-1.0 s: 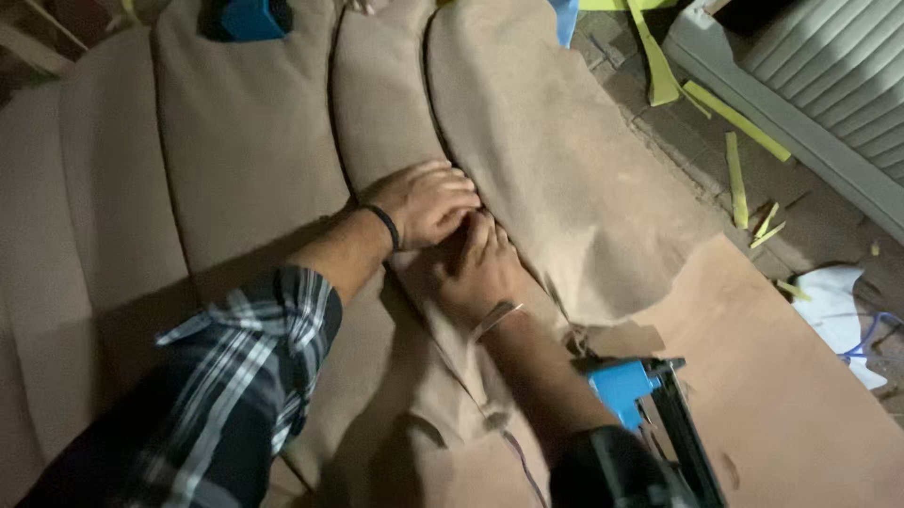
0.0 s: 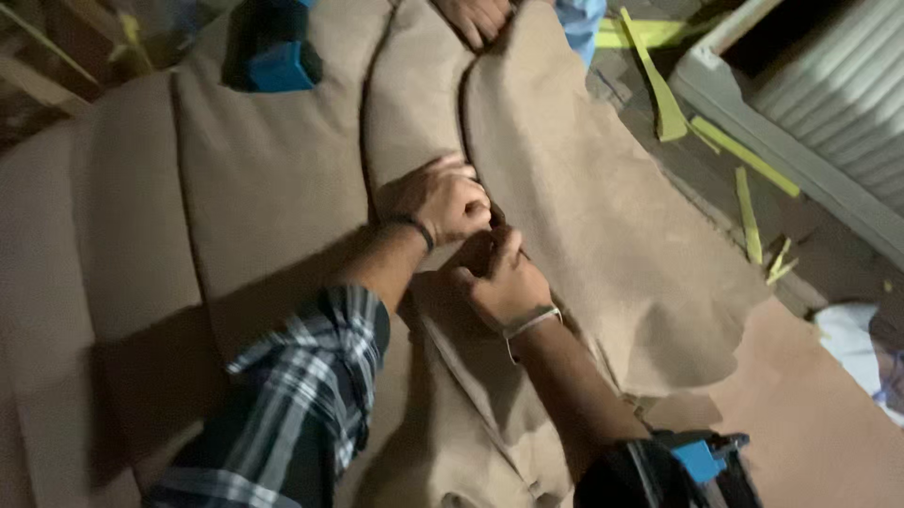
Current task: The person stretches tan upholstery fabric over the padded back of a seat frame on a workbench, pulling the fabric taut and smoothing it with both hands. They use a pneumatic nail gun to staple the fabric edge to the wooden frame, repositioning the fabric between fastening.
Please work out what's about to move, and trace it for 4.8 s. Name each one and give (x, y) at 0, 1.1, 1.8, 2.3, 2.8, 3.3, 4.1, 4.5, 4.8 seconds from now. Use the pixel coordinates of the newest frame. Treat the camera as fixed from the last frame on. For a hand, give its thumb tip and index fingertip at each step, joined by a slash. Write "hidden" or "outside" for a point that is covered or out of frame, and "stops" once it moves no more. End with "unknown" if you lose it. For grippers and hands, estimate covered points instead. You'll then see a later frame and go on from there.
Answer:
left hand: (481, 203)/(473, 205) (458, 145)/(453, 122) (466, 151)/(456, 145) (467, 156)/(461, 135) (465, 153)/(458, 142) (447, 160)/(454, 141) (422, 181)/(416, 140) (424, 181)/(417, 139) (444, 178)/(416, 140)
right hand: (460, 274)/(512, 234) (431, 234)/(477, 169) (423, 214)/(475, 157) (431, 213)/(477, 151) (417, 199)/(477, 157) (431, 204)/(468, 144) (466, 298)/(502, 240) (467, 300)/(504, 251) (461, 312)/(497, 244)

